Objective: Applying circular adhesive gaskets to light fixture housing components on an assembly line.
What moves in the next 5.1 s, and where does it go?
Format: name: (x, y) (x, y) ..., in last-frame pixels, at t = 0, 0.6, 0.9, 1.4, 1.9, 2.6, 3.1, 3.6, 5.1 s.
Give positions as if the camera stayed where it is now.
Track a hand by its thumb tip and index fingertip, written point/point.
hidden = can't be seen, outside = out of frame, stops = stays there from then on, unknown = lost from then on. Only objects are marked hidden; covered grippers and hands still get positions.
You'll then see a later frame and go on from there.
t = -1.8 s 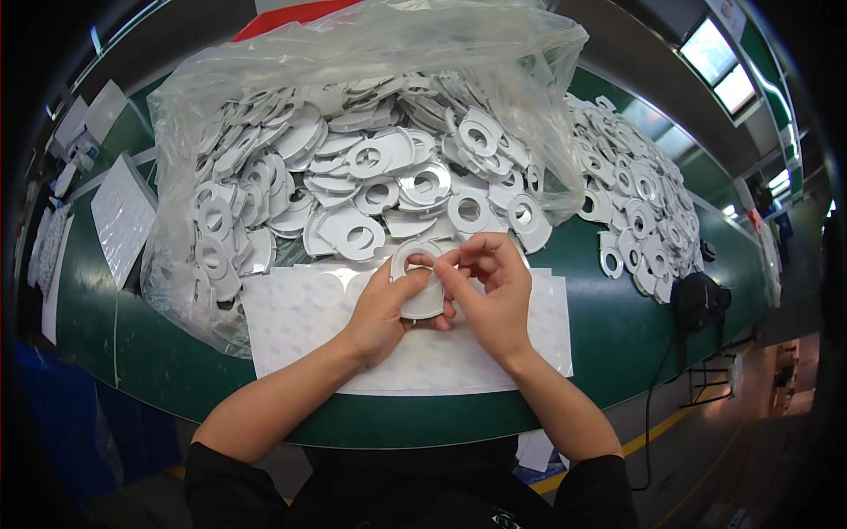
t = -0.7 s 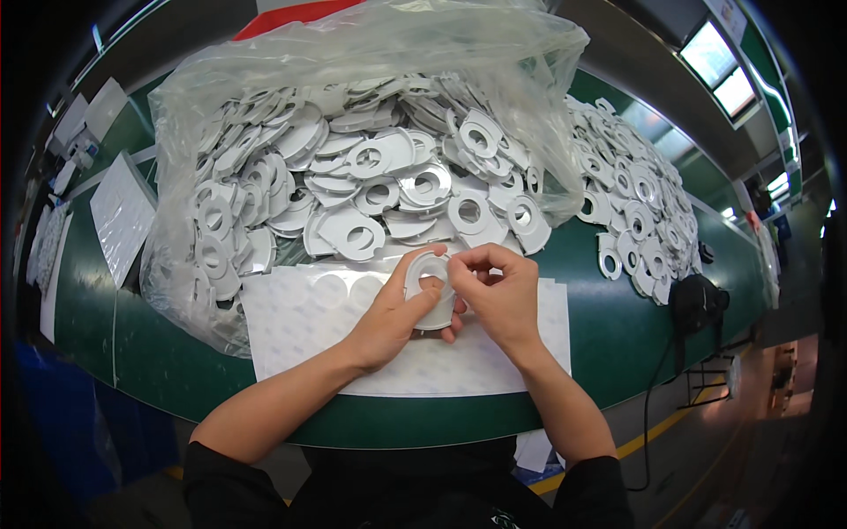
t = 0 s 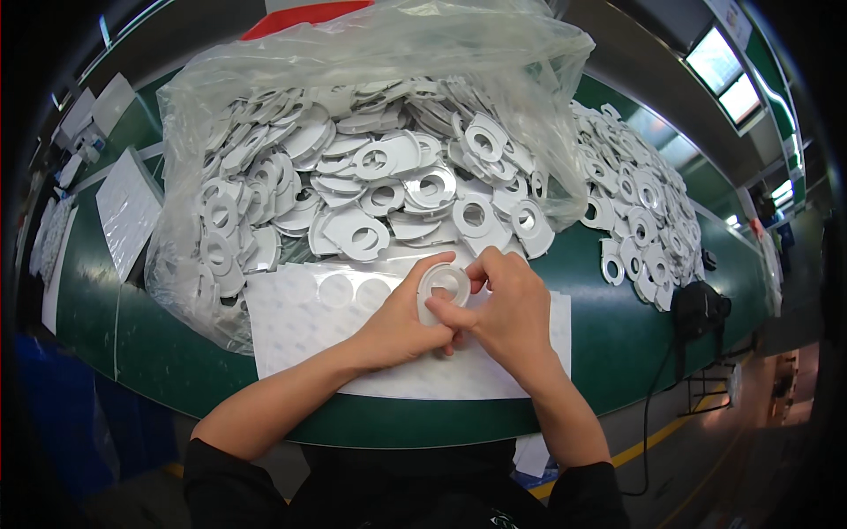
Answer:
white plastic housing plate: (356, 234) (356, 234) (356, 234) (363, 229) (390, 254) (426, 283) (425, 284) (424, 284) (430, 292)
clear adhesive ring gasket: hidden hidden hidden hidden hidden (445, 266) (429, 270) (428, 270) (432, 278)
left hand: (452, 331)/(452, 260) (452, 329)/(456, 263) (416, 272)/(421, 215) (356, 253)/(352, 236) (344, 203)/(393, 233) (393, 241)/(448, 266) (392, 243)/(443, 272) (393, 243)/(445, 273) (445, 289)/(453, 281)
right hand: (438, 300)/(480, 288) (466, 275)/(471, 278) (590, 223)/(582, 213) (454, 345)/(460, 322) (463, 355)/(467, 330) (473, 273)/(474, 278) (451, 273)/(450, 281) (449, 274)/(449, 280) (458, 269)/(452, 270)

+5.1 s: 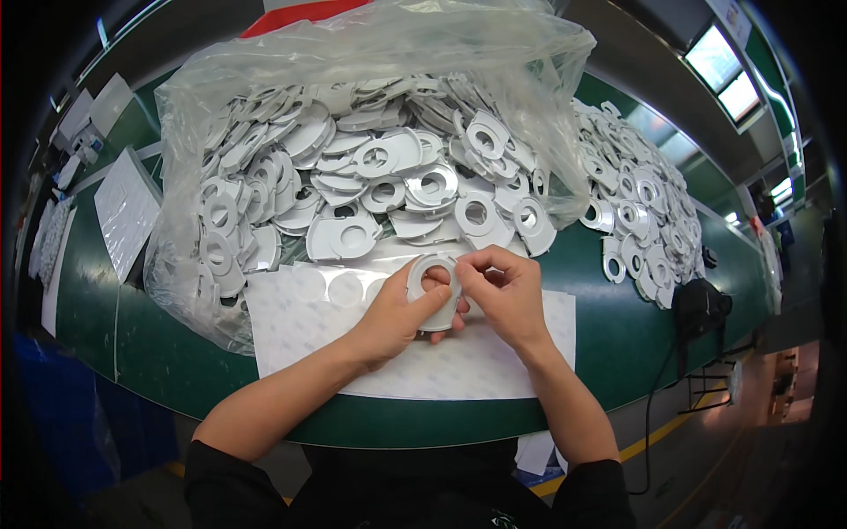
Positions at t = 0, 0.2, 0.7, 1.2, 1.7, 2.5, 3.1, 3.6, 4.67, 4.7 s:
white plastic housing plate: (433, 291) (436, 295) (441, 306) (431, 300) hidden hidden hidden hidden hidden hidden
white plastic housing plate: (343, 234) (343, 234) (343, 234) (343, 234) (350, 234) (329, 201) (418, 262) (431, 281) stops
clear adhesive ring gasket: (434, 276) (438, 281) (448, 288) (436, 286) hidden hidden hidden hidden hidden hidden
left hand: (447, 288)/(455, 279) (453, 293)/(460, 285) (403, 248)/(464, 295) (396, 237)/(454, 291) (352, 252)/(343, 207) (331, 216)/(321, 214) (378, 234)/(416, 256) (395, 240)/(451, 265) (397, 241)/(453, 275) (397, 241)/(453, 275)
right hand: (460, 268)/(454, 268) (460, 270)/(461, 277) (441, 285)/(487, 292) (461, 284)/(474, 286) (592, 225)/(585, 203) (466, 313)/(473, 300) (468, 329)/(473, 328) (478, 270)/(490, 258) (458, 274)/(475, 268) (457, 274)/(475, 269)

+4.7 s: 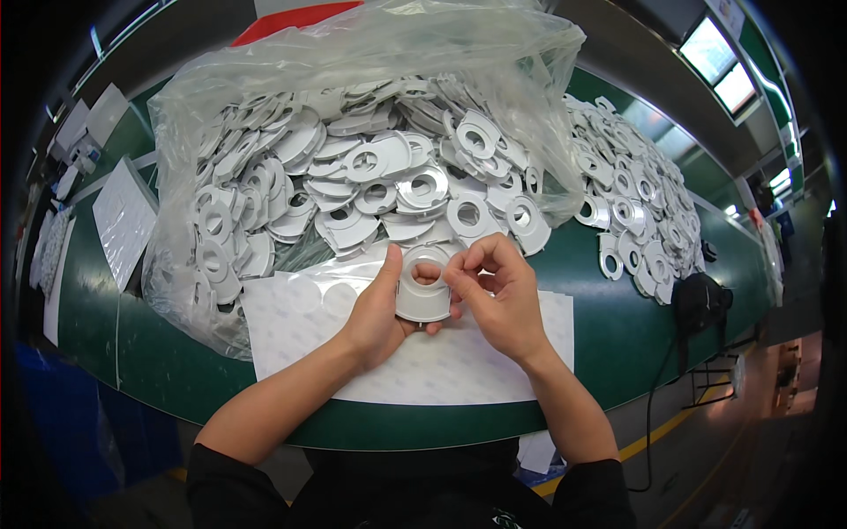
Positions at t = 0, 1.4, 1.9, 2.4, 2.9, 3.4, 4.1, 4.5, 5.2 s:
white plastic housing plate: (377, 159) (377, 159) (377, 159) (377, 159) (377, 159) (377, 159) (377, 158) (365, 193) (408, 264)
left hand: (389, 244)/(446, 277) (429, 279)/(443, 259) (452, 312)/(447, 252) (455, 321)/(448, 253) (449, 317)/(440, 248) (448, 321)/(438, 250) (346, 199)/(355, 165) (346, 209)/(343, 195) (369, 230)/(415, 251)
right hand: (450, 275)/(468, 270) (453, 275)/(442, 262) (455, 269)/(455, 276) (435, 273)/(464, 284) (440, 293)/(467, 285) (464, 268)/(470, 277) (546, 234)/(542, 215) (450, 351)/(455, 311) (459, 347)/(457, 319)

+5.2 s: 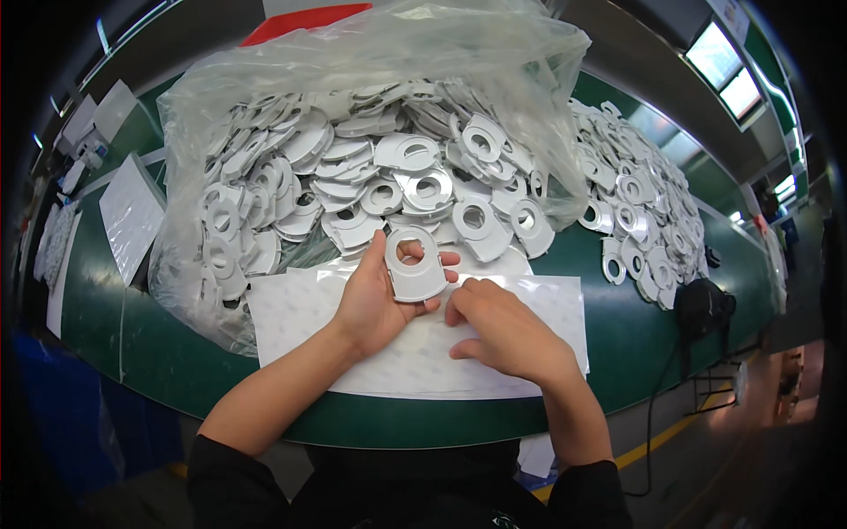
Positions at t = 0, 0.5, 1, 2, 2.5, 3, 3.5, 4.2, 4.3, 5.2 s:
white plastic housing plate: (414, 264) (422, 267) (429, 277) (429, 276) (426, 278) (435, 287) (445, 303) (434, 298) (436, 298) hidden
clear adhesive ring gasket: hidden (467, 383) (435, 261) (431, 260) (427, 261) (438, 271) (446, 284) (443, 284) (445, 283) hidden
left hand: (376, 230)/(421, 252) (383, 229)/(440, 249) (393, 238)/(453, 267) (431, 254)/(453, 272) (434, 269)/(444, 269) (444, 284)/(456, 282) (441, 268)/(467, 290) (380, 228)/(456, 289) (382, 228)/(455, 289) (404, 170)/(422, 138)
right hand: (462, 348)/(461, 320) (475, 381)/(480, 359) (455, 265)/(465, 249) (453, 266)/(463, 253) (466, 271)/(461, 247) (466, 263)/(461, 253) (454, 269)/(473, 278) (463, 291)/(475, 277) (466, 286)/(474, 274) (453, 297)/(460, 281)

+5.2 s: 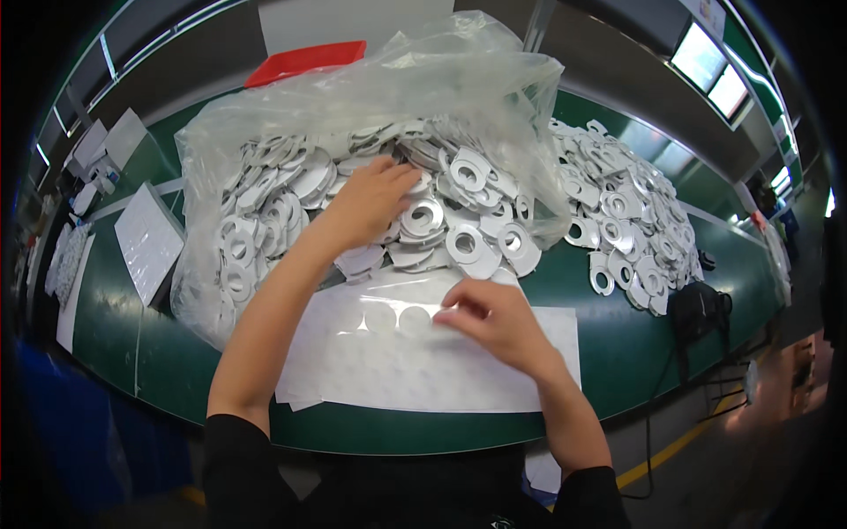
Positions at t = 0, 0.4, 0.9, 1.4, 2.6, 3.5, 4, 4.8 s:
white plastic housing plate: (410, 179) (416, 155) (427, 292) (416, 292) (423, 300) (422, 301) (419, 301) (436, 317)
clear adhesive ring gasket: hidden hidden hidden hidden (426, 287) (424, 287) (420, 287) (438, 305)
left hand: (403, 204)/(418, 174) (411, 178)/(424, 141) (425, 288)/(434, 276) (382, 265)/(425, 277) (390, 268)/(448, 290) (391, 268)/(435, 293) (430, 288)/(435, 297) (453, 315)/(457, 298)
right hand: (449, 316)/(455, 301) (455, 343)/(462, 315) (463, 338)/(470, 316) (469, 345)/(474, 339) (446, 292)/(447, 292) (443, 293)/(448, 292) (446, 291)/(445, 281) (455, 290)/(462, 294)

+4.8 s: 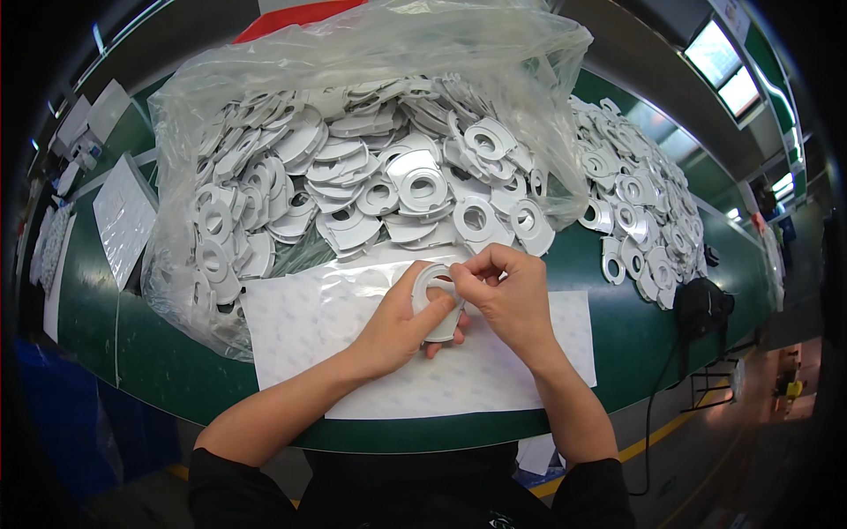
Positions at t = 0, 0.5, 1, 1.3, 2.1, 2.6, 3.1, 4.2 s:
white plastic housing plate: (418, 183) (418, 183) (418, 183) (418, 183) (425, 182) (402, 161) (419, 277) (425, 284)
left hand: (456, 299)/(459, 279) (467, 336)/(459, 281) (465, 331)/(458, 281) (459, 332)/(456, 282) (413, 189)/(441, 170) (407, 168)/(400, 153) (382, 241)/(431, 258) (390, 246)/(450, 270)
right hand: (458, 270)/(465, 275) (440, 284)/(481, 289) (459, 290)/(468, 281) (456, 270)/(473, 281) (602, 193)/(591, 187) (435, 367)/(435, 344) (443, 368)/(437, 353) unknown

